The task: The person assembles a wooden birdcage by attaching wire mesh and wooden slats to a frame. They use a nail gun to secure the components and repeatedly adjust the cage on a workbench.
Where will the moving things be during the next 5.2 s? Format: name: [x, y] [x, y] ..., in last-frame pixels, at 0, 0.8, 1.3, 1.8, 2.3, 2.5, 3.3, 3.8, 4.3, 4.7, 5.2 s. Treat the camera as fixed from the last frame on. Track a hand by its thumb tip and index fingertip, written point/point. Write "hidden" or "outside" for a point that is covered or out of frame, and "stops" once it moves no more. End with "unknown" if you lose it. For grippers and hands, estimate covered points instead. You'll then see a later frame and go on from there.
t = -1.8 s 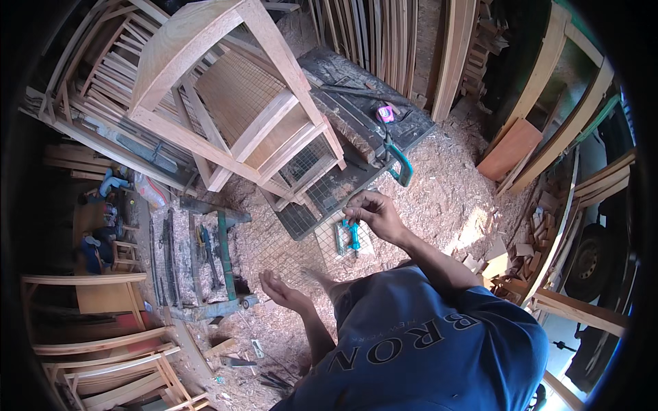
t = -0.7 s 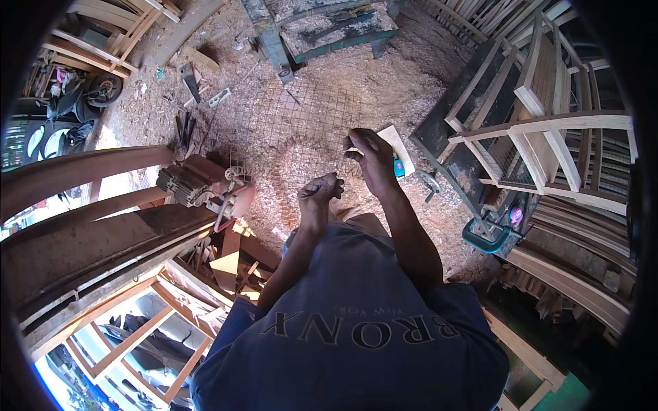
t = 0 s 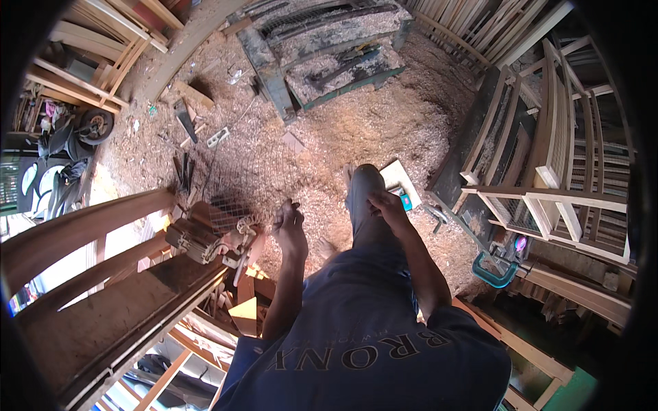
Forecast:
wire mesh sheet: [247, 185] [249, 183] [233, 160] [188, 172] [168, 206] [175, 209] [280, 364] [358, 410] outside outside outside
large metal scissors: hidden [344, 1] outside [350, 46] [335, 206] [329, 230] [281, 250] [310, 350] [289, 407] outside outside
left hand: [286, 206]/[293, 204] [290, 187]/[283, 189] [259, 167]/[255, 168] [216, 164]/[212, 158] [206, 169]/[194, 168] [205, 177]/[197, 174] [276, 345]/[275, 344] [346, 401]/[348, 402] outside outside outside
right hand: [370, 197]/[368, 198] [352, 10]/[354, 9] outside [362, 21]/[361, 23] [338, 200]/[323, 209] [347, 238]/[332, 236] [281, 251]/[284, 256] [315, 348]/[315, 342] [300, 408]/[297, 397] outside/[303, 407] outside/[297, 406]

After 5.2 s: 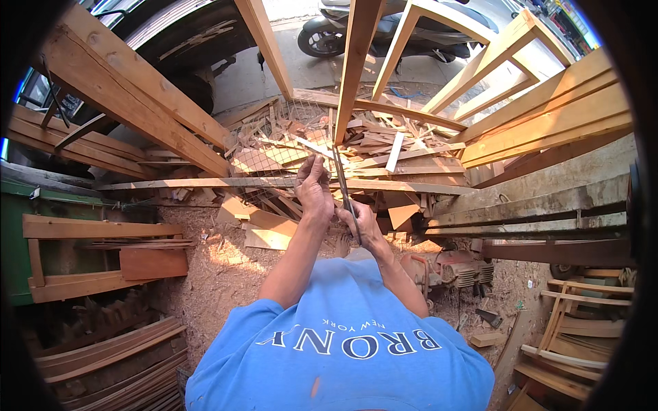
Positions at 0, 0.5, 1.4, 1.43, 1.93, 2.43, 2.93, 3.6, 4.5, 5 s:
wire mesh sheet: [282, 140] [286, 137] [288, 145] [290, 145] [298, 147] [312, 151] [321, 154] hidden [326, 258] [306, 237]
large metal scissors: [345, 197] [351, 193] [354, 192] [355, 191] [364, 190] [362, 197] [371, 205] [368, 251] [330, 313] [324, 308]
left hand: [316, 161]/[311, 158] [325, 158]/[321, 155] [328, 165]/[326, 163] [331, 166]/[330, 165] [346, 167]/[343, 165] [346, 173]/[344, 172] [347, 186]/[352, 184] [396, 247]/[401, 236] [365, 250]/[370, 245] [339, 232]/[329, 225]
right hand: [338, 210]/[343, 218] [343, 207]/[346, 214] [351, 209]/[354, 208] [351, 208]/[355, 208] [359, 202]/[364, 207] [357, 208]/[360, 210] [364, 213]/[370, 207] [357, 269]/[359, 268] [308, 314]/[311, 317] [308, 309]/[309, 324]

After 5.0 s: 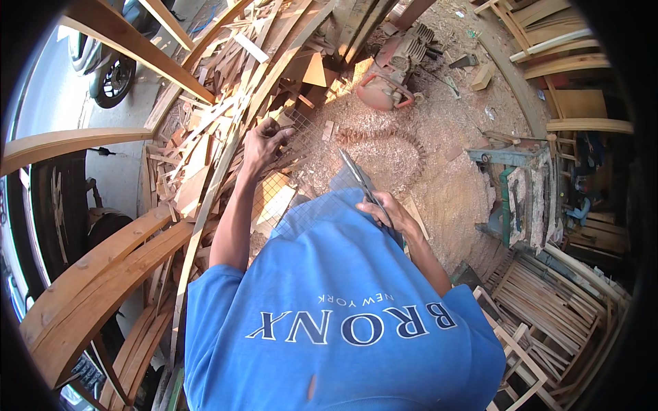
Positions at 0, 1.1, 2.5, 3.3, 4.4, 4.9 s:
wire mesh sheet: [280, 170] [264, 145] [221, 37] [213, 37] [168, 42] [166, 46]
large metal scissors: [366, 189] [326, 117] [287, 22] [269, 17] [282, 46] [279, 47]
left hand: [293, 131]/[280, 138] [258, 103]/[249, 114] [232, 72]/[239, 47] [235, 59]/[235, 57] [234, 36]/[225, 40] [232, 38]/[228, 41]
right hand: [358, 206]/[375, 214] [341, 138]/[359, 143] [273, 34]/[276, 41] [256, 37]/[265, 38] [279, 55]/[291, 71] [277, 56]/[289, 73]

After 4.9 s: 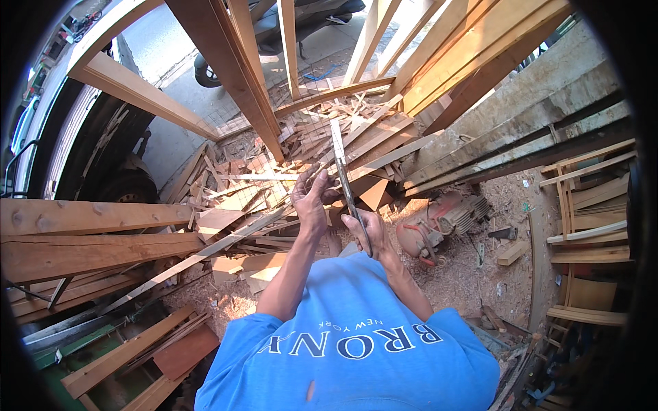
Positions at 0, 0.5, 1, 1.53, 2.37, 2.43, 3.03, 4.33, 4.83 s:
wire mesh sheet: [269, 132] [272, 142] [288, 165] [291, 178] [300, 198] stops
left hand: [323, 172]/[319, 166] [322, 175]/[316, 168] [330, 183]/[325, 179] [333, 192]/[330, 187] [338, 200]/[337, 195] [338, 201]/[336, 196] [341, 206]/[341, 201] [339, 205]/[337, 202] [341, 212]/[340, 208]
right hand: [344, 217]/[346, 227] [343, 218]/[353, 224] [344, 213]/[354, 220] [345, 215]/[352, 220] [346, 215]/[344, 216] [346, 215]/[344, 216] [350, 208]/[350, 212] [343, 206]/[344, 216] [343, 206]/[345, 217]

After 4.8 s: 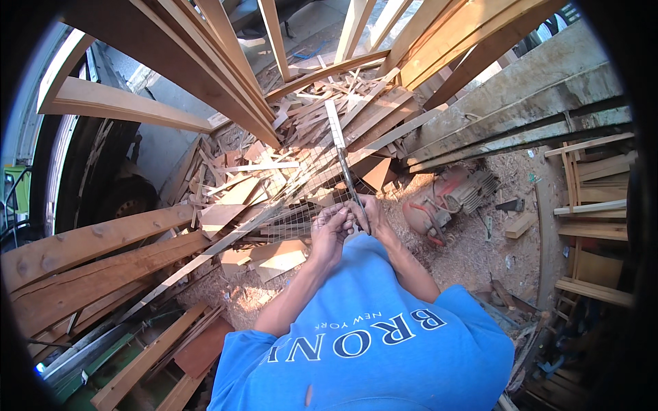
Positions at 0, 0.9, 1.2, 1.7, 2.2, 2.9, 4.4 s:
wire mesh sheet: [300, 203] [301, 206] [296, 204] [293, 207] [286, 204] [285, 197] [394, 280]
large metal scissors: [353, 189] [354, 186] [348, 184] [338, 179] [323, 169] [331, 152] [357, 358]
left hand: [343, 210]/[342, 205] [348, 216]/[345, 212] [341, 211]/[339, 208] [338, 216]/[336, 213] [325, 202]/[325, 199] [310, 199]/[309, 198] [358, 303]/[362, 287]
right hand: [345, 202]/[348, 211] [347, 200]/[354, 208] [341, 196]/[353, 207] [337, 191]/[348, 201] [325, 181]/[337, 190] [336, 162]/[347, 163] [350, 358]/[351, 361]

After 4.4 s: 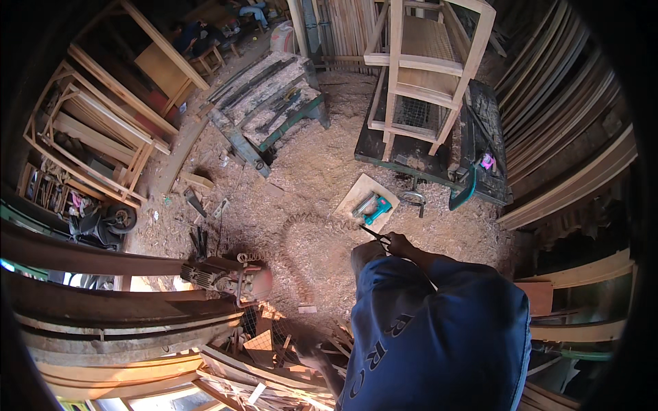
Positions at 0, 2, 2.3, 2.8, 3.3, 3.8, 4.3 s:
wire mesh sheet: [269, 331] [444, 43] [425, 32] [432, 38] stops
large metal scissors: [378, 238] [420, 148] stops
left hand: [307, 338]/[302, 336] [414, 99]/[415, 95] [445, 89]/[445, 87] [451, 92]/[452, 94] [384, 27]/[374, 16] [401, 6]/outside [398, 4]/outside
right hand: [384, 246]/[388, 237] [491, 58]/[495, 65] [469, 13]/[474, 9] [467, 15]/outside [465, 15]/outside [483, 35]/[501, 27] [469, 40]/[490, 27]

